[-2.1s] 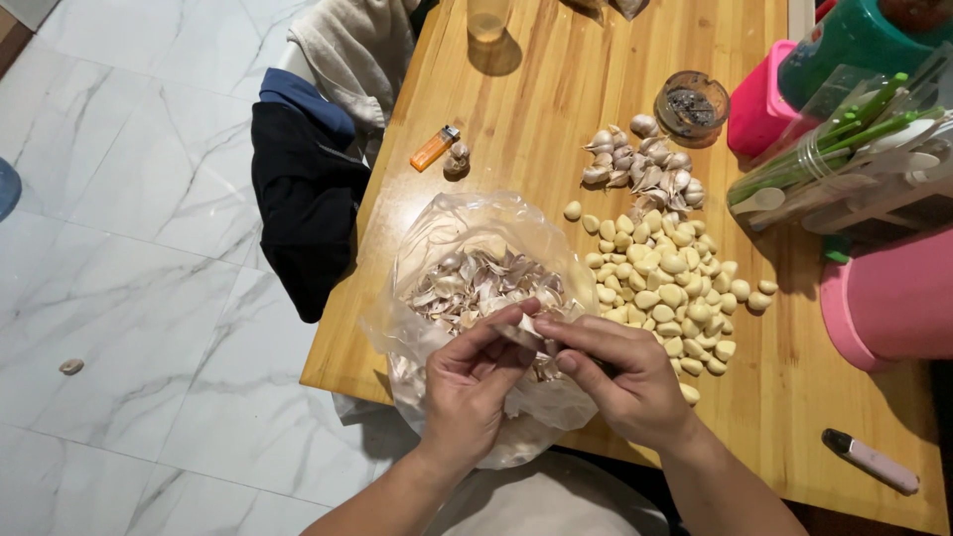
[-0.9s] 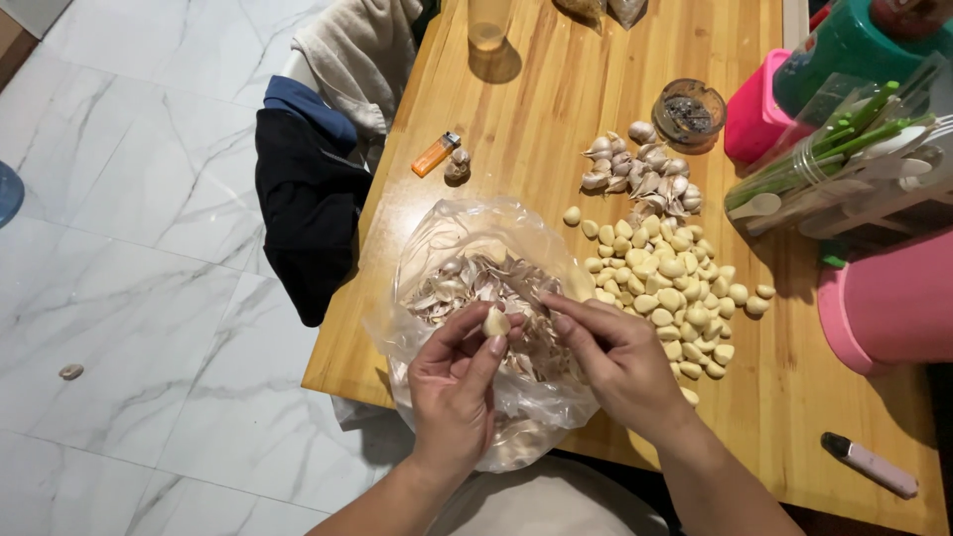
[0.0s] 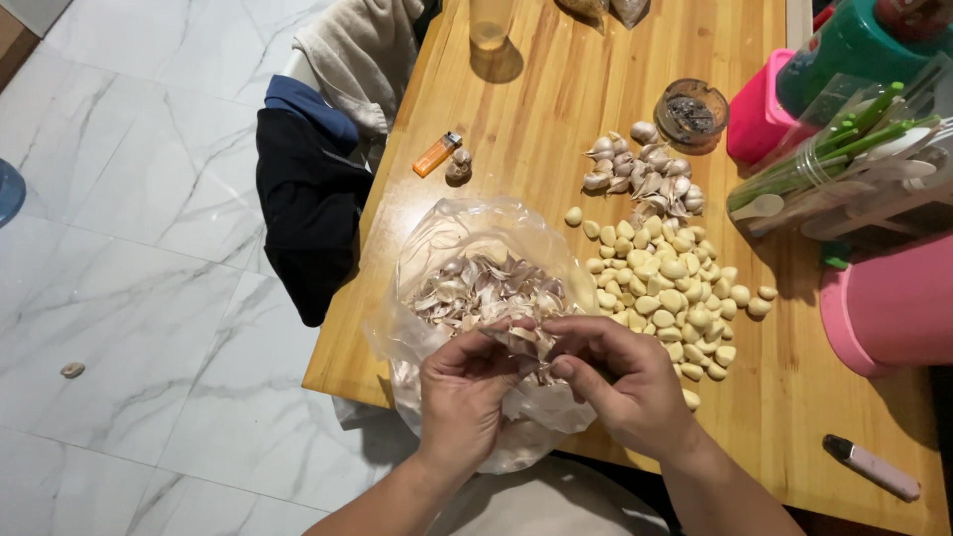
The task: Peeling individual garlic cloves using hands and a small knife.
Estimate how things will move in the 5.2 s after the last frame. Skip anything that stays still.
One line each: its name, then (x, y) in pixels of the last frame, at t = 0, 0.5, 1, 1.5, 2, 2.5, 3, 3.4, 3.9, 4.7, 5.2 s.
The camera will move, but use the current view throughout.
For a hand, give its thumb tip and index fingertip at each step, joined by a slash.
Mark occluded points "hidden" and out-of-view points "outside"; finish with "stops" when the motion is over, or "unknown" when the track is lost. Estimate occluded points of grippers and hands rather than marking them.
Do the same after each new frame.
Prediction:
small knife with yellow handle: (539, 350) (548, 331) (547, 350) (549, 334) (561, 336) (544, 299) (561, 300) (623, 331) (705, 277) (756, 317) (727, 322)
garlic clove: (521, 338) (527, 340) (530, 334) (530, 340) (530, 344) (492, 327) (512, 320) (584, 324) hidden hidden hidden
left hand: (524, 361)/(517, 329) (527, 361)/(531, 319) (523, 358)/(532, 316) (521, 354)/(533, 324) (527, 359)/(534, 327) (485, 340)/(496, 308) (516, 344)/(510, 310) (573, 352)/(574, 323) (574, 321)/(574, 304) (637, 449)/(663, 422) (651, 420)/(672, 410)
right hand: (558, 368)/(546, 332) (568, 355)/(554, 318) (569, 365)/(547, 321) (576, 356)/(550, 334) (585, 355)/(557, 340) (569, 322)/(549, 298) (566, 318)/(553, 283) (587, 348)/(575, 315) (693, 291)/(702, 268) (734, 327)/(739, 311) (726, 343)/(723, 311)

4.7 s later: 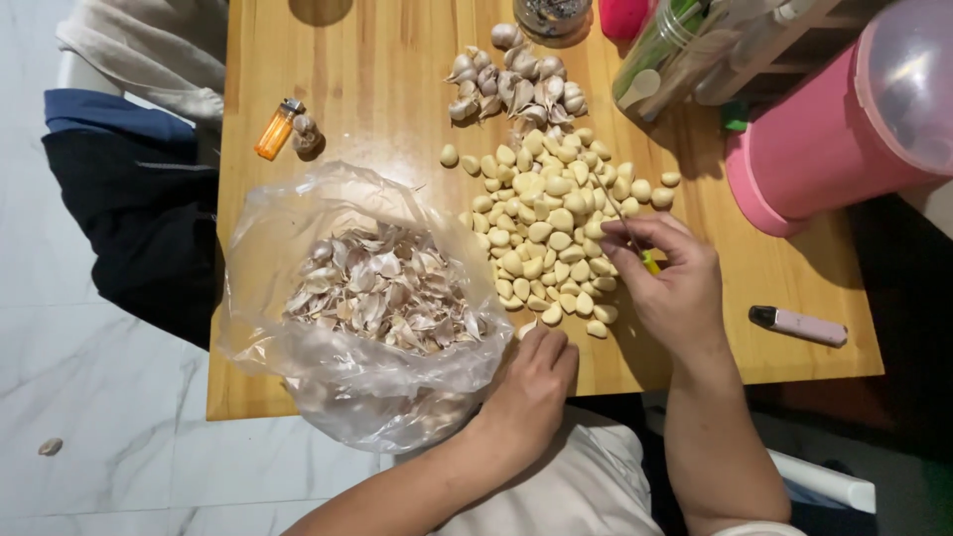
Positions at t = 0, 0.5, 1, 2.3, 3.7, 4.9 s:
small knife with yellow handle: (627, 229) (592, 246) (447, 345) (440, 337) (400, 308) (410, 346)
garlic clove: (528, 354) (531, 359) (398, 332) (404, 353) (379, 360) (376, 346)
left hand: (550, 394)/(571, 359) (517, 380)/(535, 363) (397, 349)/(402, 310) (411, 354)/(419, 342) (400, 376)/(383, 322) (397, 357)/(385, 336)
right hand: (608, 246)/(609, 227) (594, 269)/(587, 234) (472, 358)/(460, 326) (460, 349)/(442, 330) (430, 324)/(409, 298) (428, 363)/(403, 335)

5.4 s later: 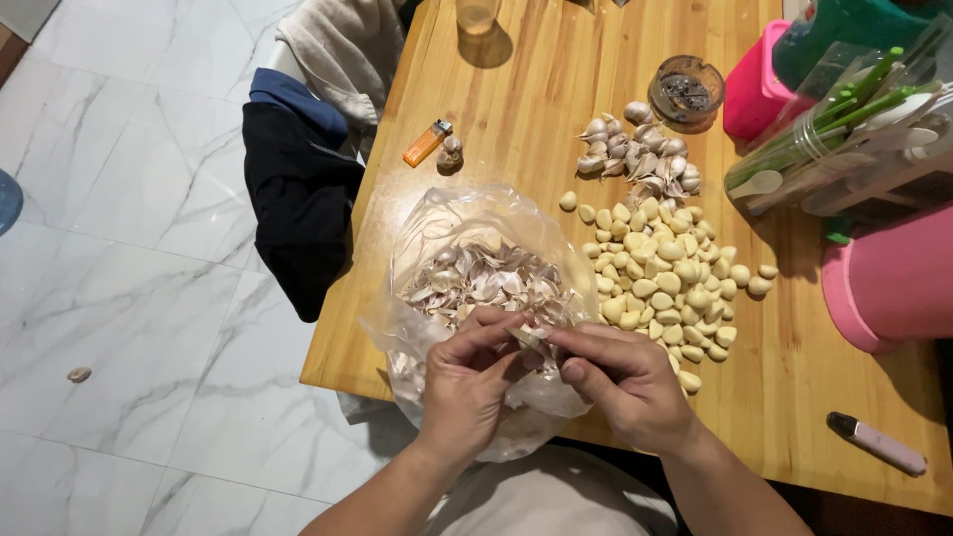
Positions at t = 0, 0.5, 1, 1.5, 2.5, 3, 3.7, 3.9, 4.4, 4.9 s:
small knife with yellow handle: (548, 345) (565, 331) (581, 314) (557, 314) (544, 345) (547, 330) (544, 306) (544, 308) (555, 307) (546, 365)
garlic clove: (529, 337) (537, 335) (519, 327) (515, 321) (528, 325) (527, 331) (520, 329) (518, 327) (521, 336) (526, 344)
left hand: (533, 358)/(526, 324) (529, 354)/(534, 321) (504, 342)/(511, 312) (508, 341)/(507, 306) (523, 354)/(527, 319) (521, 354)/(523, 326) (511, 344)/(516, 311) (510, 342)/(517, 310) (522, 358)/(515, 319) (520, 362)/(507, 343)
right hand: (569, 370)/(547, 338) (590, 355)/(563, 331) (605, 329)/(581, 301) (571, 328)/(557, 309) (558, 360)/(544, 315) (565, 357)/(550, 329) (569, 326)/(560, 311) (567, 328)/(555, 307) (573, 329)/(565, 309) (565, 383)/(554, 341)

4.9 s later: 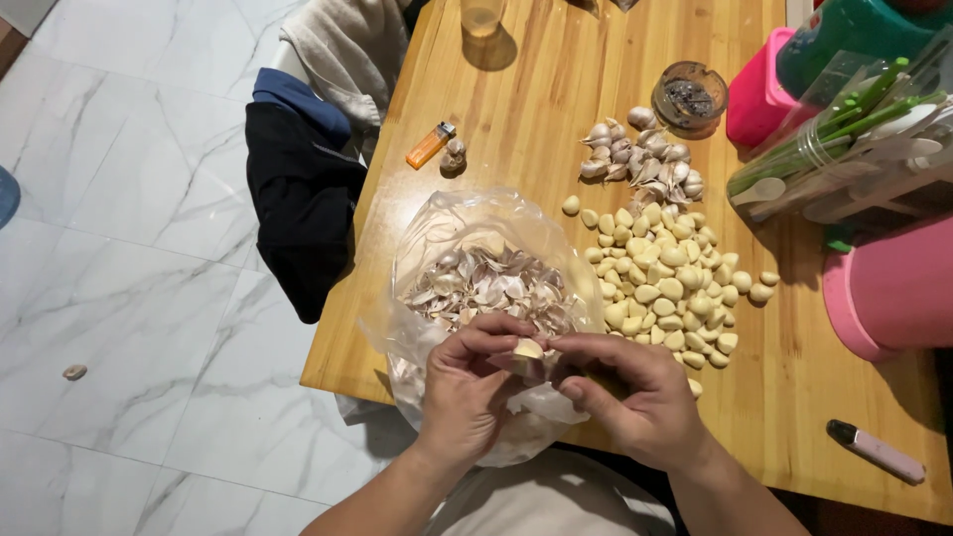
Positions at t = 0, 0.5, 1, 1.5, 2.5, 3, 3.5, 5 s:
small knife with yellow handle: (548, 369) (541, 368) (583, 318) (549, 311) (544, 349) (542, 346) (549, 347) (562, 356)
left hand: (522, 366)/(509, 347) (532, 377)/(522, 346) (526, 365)/(527, 331) (520, 365)/(509, 335) (521, 364)/(515, 330) (521, 360)/(518, 328) (525, 359)/(523, 330) (547, 381)/(532, 335)
right hand: (568, 388)/(557, 345) (565, 384)/(549, 354) (599, 339)/(578, 314) (577, 323)/(559, 301) (564, 368)/(557, 335) (557, 369)/(561, 334) (561, 367)/(565, 333) (581, 369)/(555, 354)

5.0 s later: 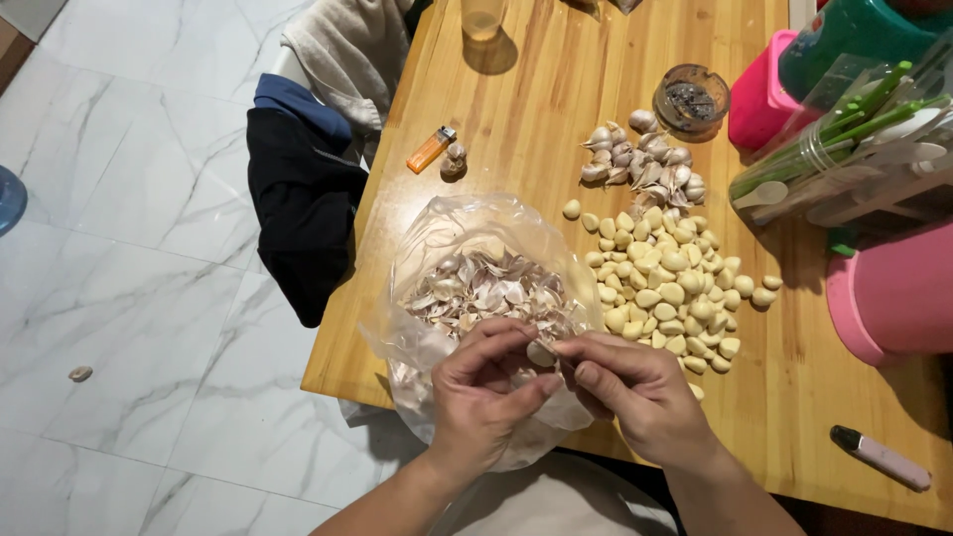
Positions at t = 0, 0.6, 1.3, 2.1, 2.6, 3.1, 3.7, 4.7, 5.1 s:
small knife with yellow handle: (563, 357) (556, 320) (548, 355) (579, 359) (576, 354) (589, 354) (529, 307) (645, 330) (683, 337)
garlic clove: (541, 353) (532, 348) (539, 349) (546, 361) (540, 357) (533, 348) (497, 336) (600, 328) hidden
left hand: (547, 383)/(533, 337) (526, 368)/(523, 330) (536, 377)/(532, 352) (537, 375)/(537, 347) (525, 374)/(525, 347) (525, 367)/(514, 338) (503, 355)/(491, 322) (558, 362)/(572, 341) (565, 325)/(575, 303)
right hand: (582, 371)/(556, 355) (578, 338)/(558, 312) (569, 375)/(549, 338) (606, 362)/(568, 352) (607, 366)/(581, 345) (613, 363)/(588, 342) (558, 327)/(532, 296) (601, 348)/(590, 332) (668, 352)/(669, 330)

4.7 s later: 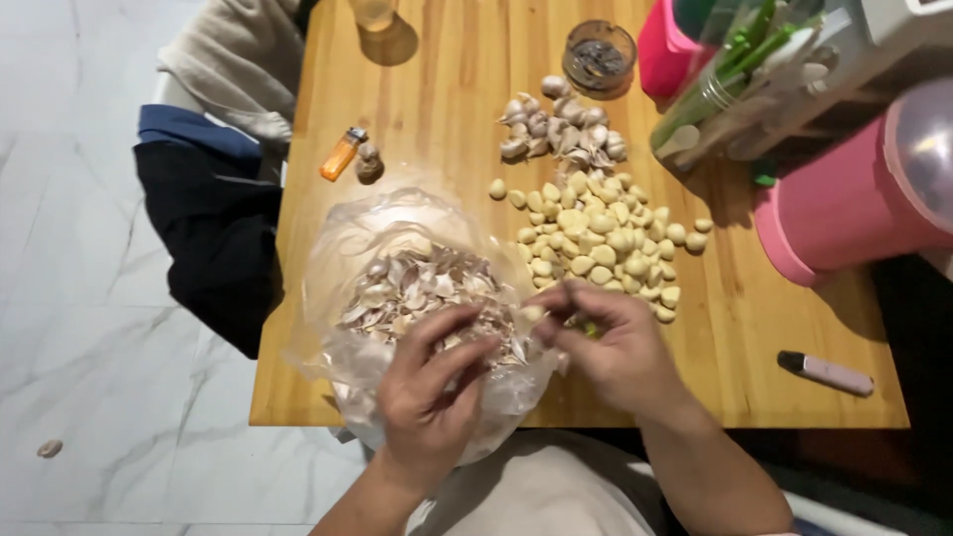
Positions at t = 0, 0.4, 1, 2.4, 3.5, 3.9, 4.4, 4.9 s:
small knife with yellow handle: (575, 308) (625, 305) (686, 259) (712, 175) (667, 185) (655, 219) (521, 303) (486, 335)
garlic clove: hidden (571, 356) (571, 356) (571, 356) (564, 340) (526, 333) (468, 321) (478, 323)
left hand: (485, 359)/(490, 337) (490, 320)/(492, 297) (529, 279)/(539, 235) (503, 170)/(513, 143) (568, 390)/(584, 365) (582, 383)/(592, 354) (456, 327)/(464, 295) (471, 348)/(471, 308)
right hand: (535, 334)/(523, 320) (612, 322)/(611, 300) (661, 261)/(661, 243) (702, 191)/(706, 186) (666, 205)/(662, 194) (636, 217)/(634, 201) (546, 308)/(527, 277) (513, 341)/(481, 302)

